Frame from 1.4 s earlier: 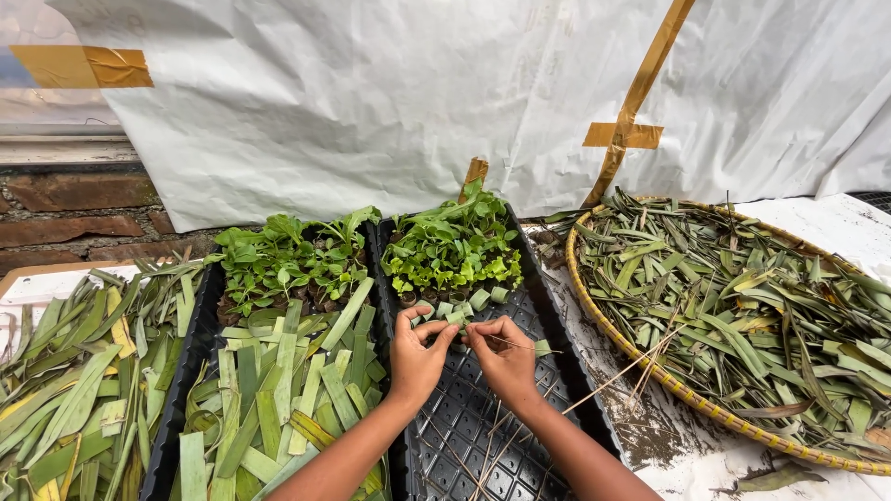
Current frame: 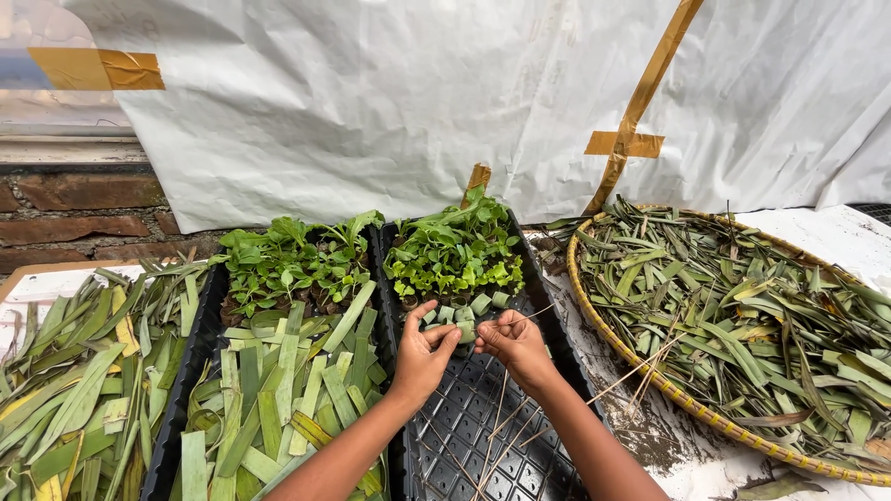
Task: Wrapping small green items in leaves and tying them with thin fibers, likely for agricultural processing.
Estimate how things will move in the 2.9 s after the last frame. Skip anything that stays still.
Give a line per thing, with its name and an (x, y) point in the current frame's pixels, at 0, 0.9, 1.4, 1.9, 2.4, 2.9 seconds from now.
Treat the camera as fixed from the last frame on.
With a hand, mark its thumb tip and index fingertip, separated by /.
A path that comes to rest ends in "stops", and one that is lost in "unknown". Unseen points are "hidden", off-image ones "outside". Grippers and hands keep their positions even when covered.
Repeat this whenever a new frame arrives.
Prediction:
left hand: (460, 334)/(437, 300) (459, 334)/(435, 306) (459, 335)/(440, 309) (457, 335)/(450, 323) stops

